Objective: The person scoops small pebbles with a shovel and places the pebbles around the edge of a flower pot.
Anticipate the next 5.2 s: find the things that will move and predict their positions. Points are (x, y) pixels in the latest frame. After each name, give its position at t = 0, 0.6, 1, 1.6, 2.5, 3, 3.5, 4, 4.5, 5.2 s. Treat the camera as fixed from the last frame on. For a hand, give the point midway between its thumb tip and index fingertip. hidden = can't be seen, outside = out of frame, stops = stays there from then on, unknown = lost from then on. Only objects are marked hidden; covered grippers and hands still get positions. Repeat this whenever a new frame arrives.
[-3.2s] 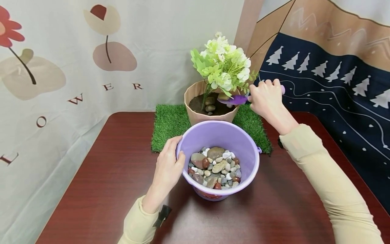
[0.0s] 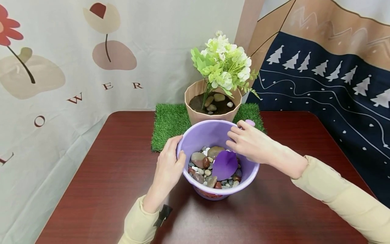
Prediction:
purple plastic shovel: (226, 163) (225, 164) (220, 166) (217, 167) (214, 157) (221, 144) (231, 125) (241, 111) (245, 101) (245, 92)
flat round tan stone: (211, 181) (210, 180) (211, 181) (206, 178) (202, 167) (208, 150) (217, 125) (225, 109) (230, 101) (215, 106)
right hand: (231, 146) (228, 145) (224, 150) (220, 153) (223, 145) (232, 135) (247, 118) (254, 106) (257, 94) (260, 87)

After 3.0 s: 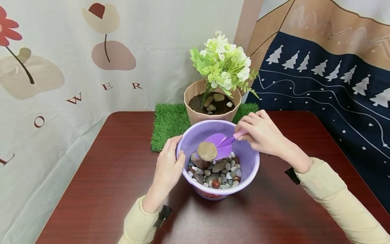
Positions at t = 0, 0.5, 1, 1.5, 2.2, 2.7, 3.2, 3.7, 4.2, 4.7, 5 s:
purple plastic shovel: (221, 144) (231, 125) (240, 111) (244, 101) (245, 92) (243, 99) (237, 117) (228, 141) (222, 148) (219, 155) (219, 156)
flat round tan stone: (207, 150) (217, 125) (225, 109) (229, 101) (214, 106) stops
right hand: (232, 135) (247, 118) (254, 106) (257, 94) (259, 87) (259, 92) (258, 111) (244, 130) (228, 138) (224, 140) (224, 142)

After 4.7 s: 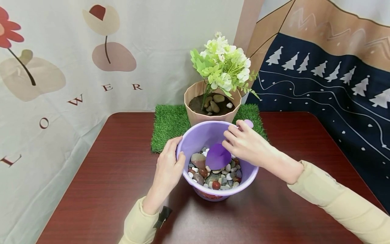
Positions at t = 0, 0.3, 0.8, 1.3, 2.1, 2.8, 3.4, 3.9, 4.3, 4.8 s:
purple plastic shovel: (219, 156) (219, 157) (218, 166) (216, 166) (210, 169) (212, 165) (214, 158) (224, 138) (229, 121) (228, 108)
gray-brown mottled stone: (198, 179) (198, 179) (198, 179) (198, 179) (199, 181) (198, 176) (199, 167) (208, 143) (212, 122) (209, 108)
right hand: (225, 141) (224, 142) (223, 148) (221, 149) (218, 153) (218, 151) (224, 145) (237, 129) (244, 114) (240, 102)

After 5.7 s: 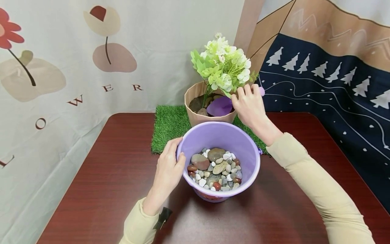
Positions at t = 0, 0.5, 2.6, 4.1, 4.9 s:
purple plastic shovel: (222, 106) (228, 103) hidden (214, 164) (212, 165)
large gray and reddish stone: (200, 162) (200, 162) (200, 162) (200, 176) (198, 174)
right hand: (235, 98) (245, 97) unknown

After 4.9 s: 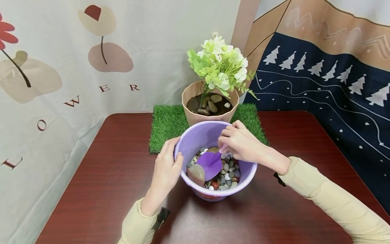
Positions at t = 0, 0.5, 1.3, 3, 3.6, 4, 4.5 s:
purple plastic shovel: (210, 164) (209, 161) (221, 136) (213, 107) (212, 106) (209, 108) (207, 103)
large gray and reddish stone: (196, 174) (196, 170) (204, 138) (198, 106) (197, 104) (195, 104) (195, 107)
right hand: (216, 150) (216, 148) (232, 127) (222, 102) (221, 101) (221, 103) (218, 101)

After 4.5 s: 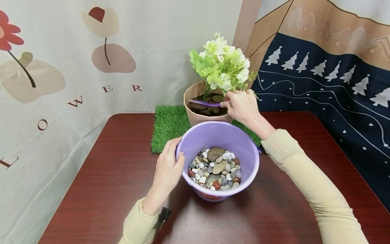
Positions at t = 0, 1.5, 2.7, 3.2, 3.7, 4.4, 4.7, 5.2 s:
purple plastic shovel: (208, 104) (214, 151) (210, 164) (212, 168) (212, 170) (211, 168) stops
right hand: (220, 102) (223, 139) (213, 149) (217, 154) (218, 156) (216, 155) stops

